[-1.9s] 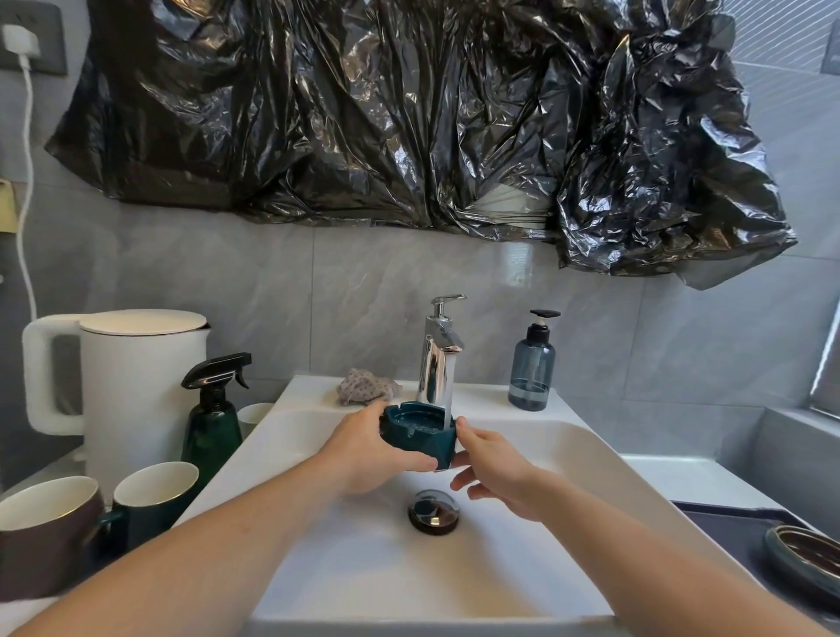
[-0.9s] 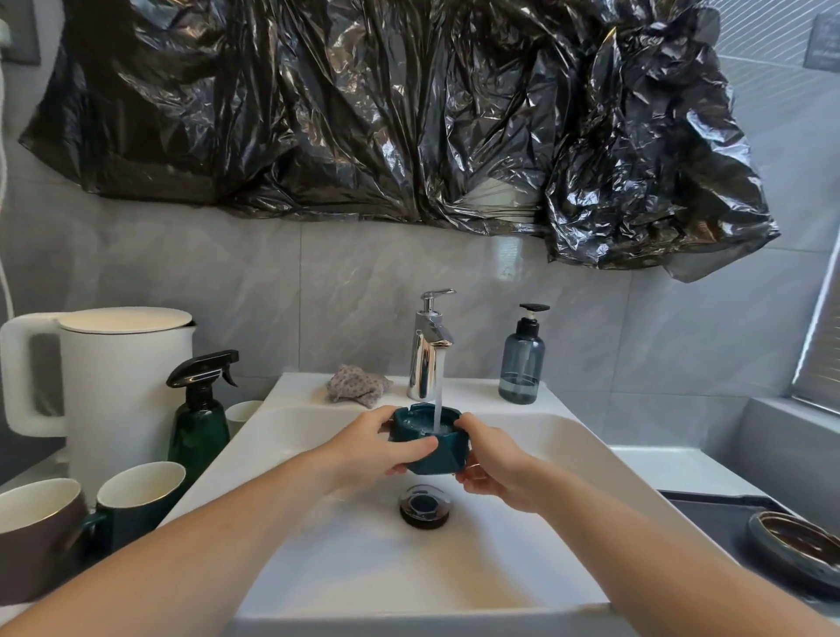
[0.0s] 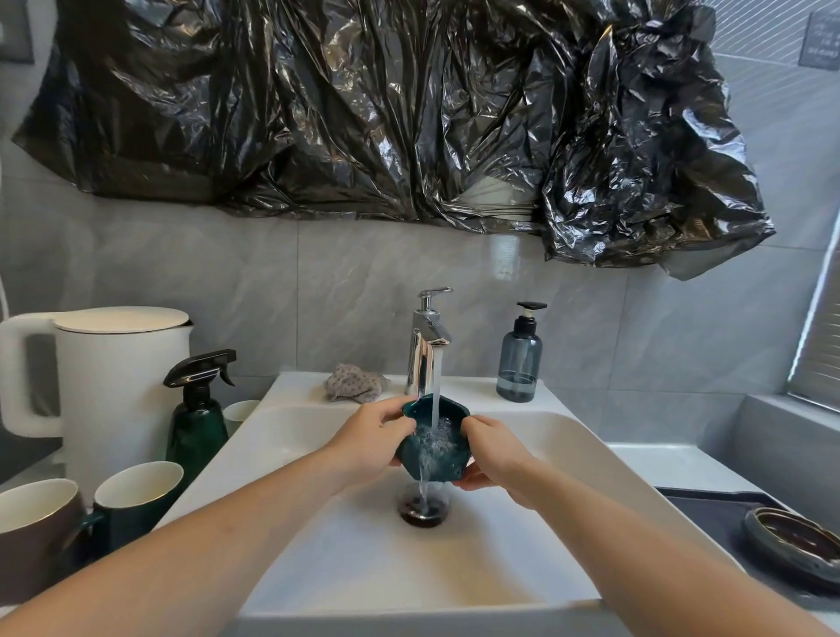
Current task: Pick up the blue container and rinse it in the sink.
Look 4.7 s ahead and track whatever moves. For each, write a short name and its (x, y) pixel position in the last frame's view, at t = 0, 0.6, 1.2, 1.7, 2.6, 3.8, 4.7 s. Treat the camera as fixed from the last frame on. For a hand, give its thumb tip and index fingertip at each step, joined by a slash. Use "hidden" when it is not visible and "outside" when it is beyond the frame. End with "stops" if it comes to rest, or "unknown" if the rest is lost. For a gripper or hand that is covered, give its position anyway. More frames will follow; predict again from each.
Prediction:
dark teal faceted container: (433, 439) (440, 439) (437, 435) (429, 438) (421, 433) (406, 429) (419, 434)
left hand: (406, 424)/(424, 404) (420, 417)/(432, 387) (423, 418)/(421, 373) (421, 410)/(402, 355) (385, 408)/(396, 422) (368, 415)/(380, 428) (379, 416)/(393, 424)
right hand: (469, 425)/(449, 433) (469, 426)/(455, 420) (462, 444)/(444, 416) (451, 449)/(444, 421) (452, 400)/(437, 431) (418, 428)/(432, 401) (451, 400)/(432, 431)

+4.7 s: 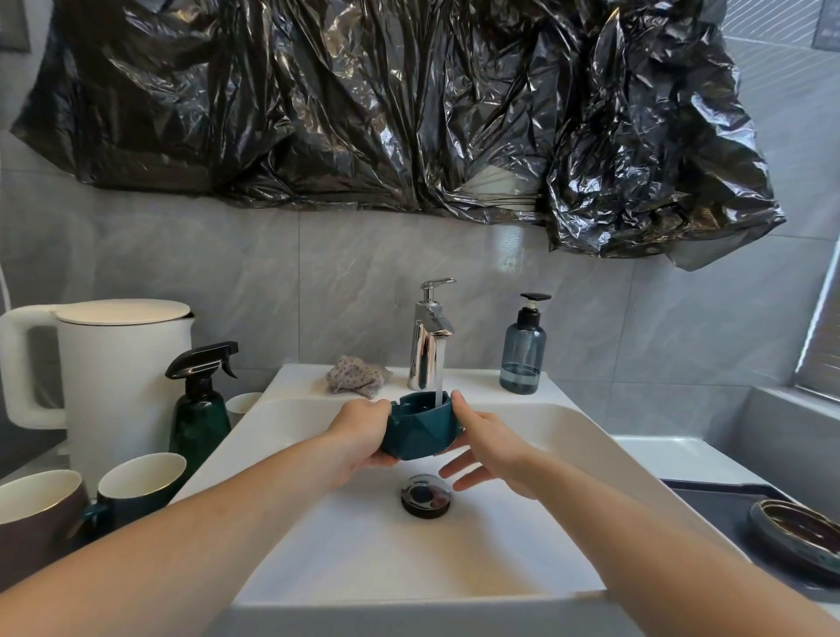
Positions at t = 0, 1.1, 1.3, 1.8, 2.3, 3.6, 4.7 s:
dark teal faceted container: (421, 426) (450, 419) (452, 418) (459, 414) (446, 426) (415, 433) (428, 430)
left hand: (382, 408)/(395, 415) (433, 408)/(430, 379) (430, 400)/(429, 374) (439, 412)/(430, 384) (444, 417)/(437, 404) (383, 419)/(401, 419) (397, 405)/(421, 391)
right hand: (453, 392)/(434, 423) (481, 419)/(456, 428) (481, 420)/(456, 431) (485, 417)/(464, 429) (474, 407)/(467, 424) (436, 410)/(429, 403) (436, 447)/(437, 403)

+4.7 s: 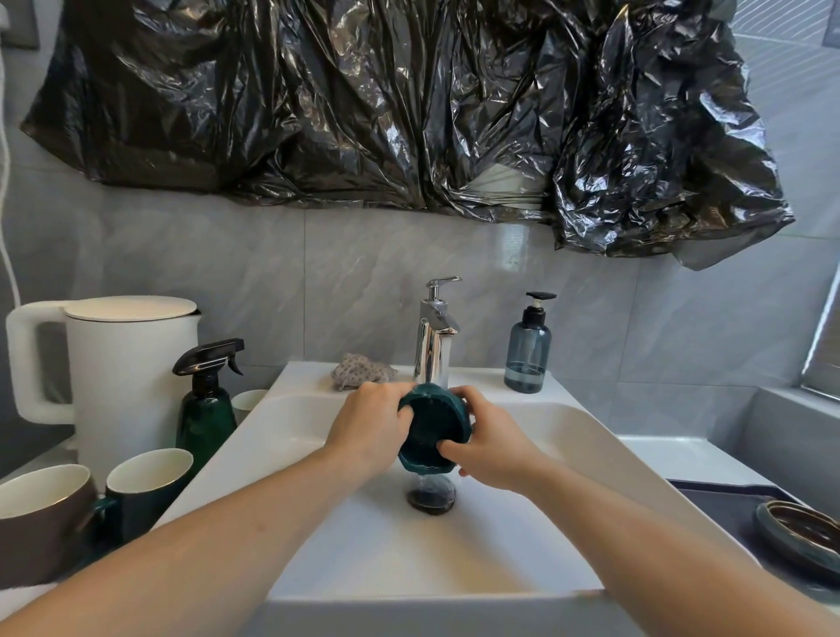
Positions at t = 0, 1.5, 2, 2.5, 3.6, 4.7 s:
dark teal faceted container: (433, 428) (434, 432) (448, 414) (440, 442) (447, 421) (448, 433)
left hand: (402, 403)/(426, 389) (404, 406)/(410, 404) (430, 419)/(417, 408) (419, 412)/(423, 409) (419, 417)/(424, 409) (411, 396)/(415, 420)
right hand: (441, 445)/(442, 401) (442, 440)/(440, 421) (460, 428)/(459, 409) (458, 426)/(448, 417) (460, 426)/(457, 406) (474, 412)/(457, 425)

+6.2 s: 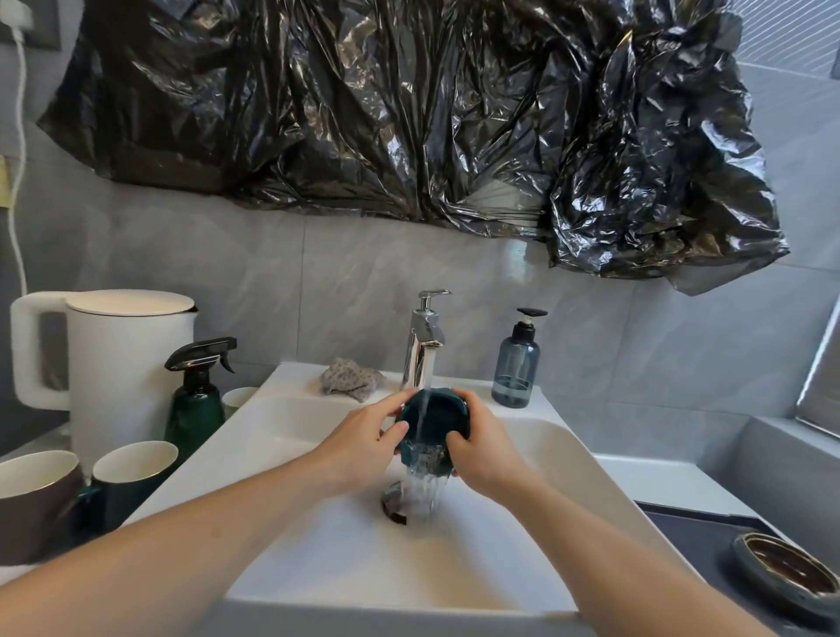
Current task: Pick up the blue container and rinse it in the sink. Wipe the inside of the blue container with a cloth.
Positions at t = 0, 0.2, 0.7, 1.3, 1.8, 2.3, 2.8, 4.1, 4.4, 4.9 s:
dark teal faceted container: (433, 429) (435, 432) (443, 445) (447, 448) (454, 445) (437, 437) (411, 420) (402, 471) (400, 495) (400, 499)
left hand: (405, 419)/(420, 383) (409, 428)/(425, 388) (415, 425)/(426, 406) (443, 317)/(447, 277) (439, 319)/(454, 299) (416, 436)/(417, 417) (390, 424)/(402, 393) (386, 437)/(379, 461) (383, 462)/(356, 469) (386, 466)/(364, 485)
right hand: (457, 435)/(439, 396) (465, 438)/(444, 402) (467, 423)/(450, 407) (470, 425)/(463, 416) (474, 422)/(468, 412) (459, 413)/(449, 397) (428, 421)/(427, 395) (424, 451)/(419, 444) (430, 466)/(419, 472) (421, 461)/(416, 470)

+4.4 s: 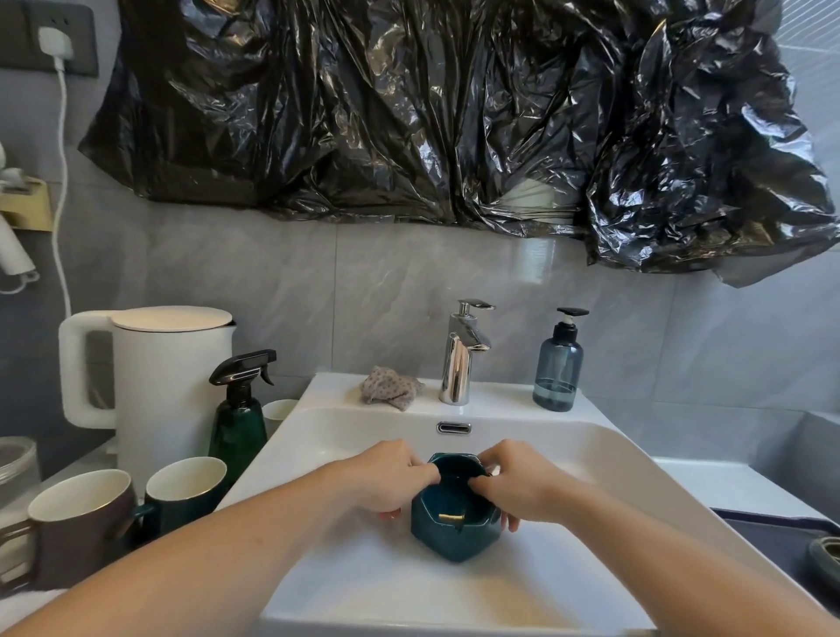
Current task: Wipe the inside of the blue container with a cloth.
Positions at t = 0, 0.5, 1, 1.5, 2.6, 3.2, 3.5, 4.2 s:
small gray cloth: (390, 387) (390, 387) (403, 389) (428, 386) (510, 417) (522, 419) (523, 420) (495, 448)
left hand: (432, 471)/(407, 479) (435, 475)/(415, 496) (408, 399)/(402, 388) (398, 380)/(416, 377) (412, 443)/(433, 430) (411, 453)/(432, 437) (414, 455)/(433, 438) (418, 478)/(410, 496)
right hand: (481, 475)/(469, 481) (471, 469)/(465, 479) (465, 454)/(466, 468) (471, 421)/(471, 428) (487, 414)/(513, 436) (520, 427)/(531, 446) (522, 423)/(529, 449) (483, 430)/(495, 421)

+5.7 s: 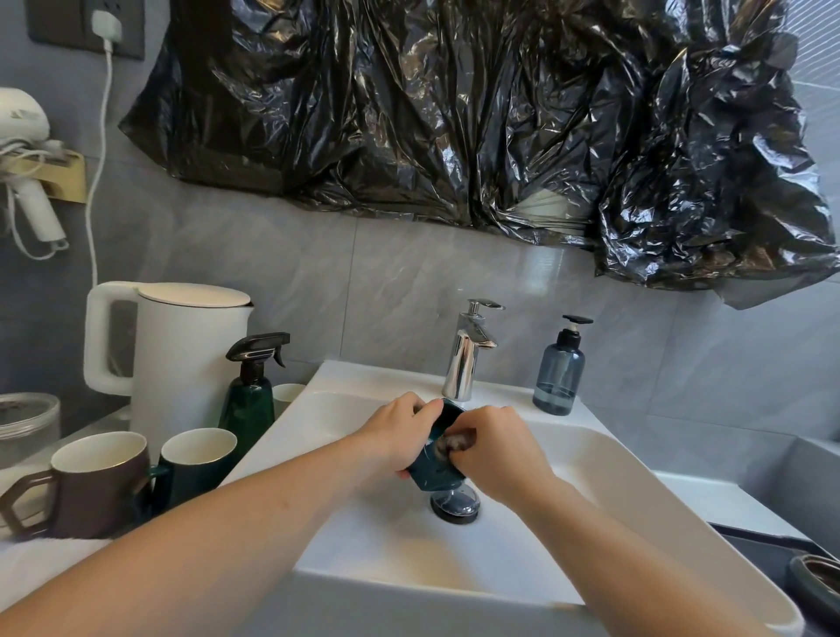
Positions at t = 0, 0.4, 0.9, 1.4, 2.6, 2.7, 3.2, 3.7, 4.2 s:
dark teal faceted container: (437, 447) (442, 436) (450, 440) (438, 432) (430, 424) (426, 421) (439, 431) (433, 420) (416, 405)
small gray cloth: (455, 441) (450, 427) (462, 423) (446, 429) (437, 441) (431, 439) (441, 435) (435, 430) (471, 402)
left hand: (437, 398)/(429, 421) (439, 388)/(438, 411) (452, 391)/(450, 412) (441, 385)/(435, 399) (419, 377)/(420, 398) (415, 373)/(416, 397) (440, 385)/(438, 404) (421, 371)/(423, 398) (393, 381)/(409, 397)
right hand: (465, 441)/(444, 435) (441, 428)/(430, 431) (460, 418)/(455, 422) (450, 425)/(444, 434) (422, 456)/(405, 436) (422, 452)/(411, 445) (418, 466)/(428, 429) (433, 455)/(426, 451) (455, 406)/(463, 405)

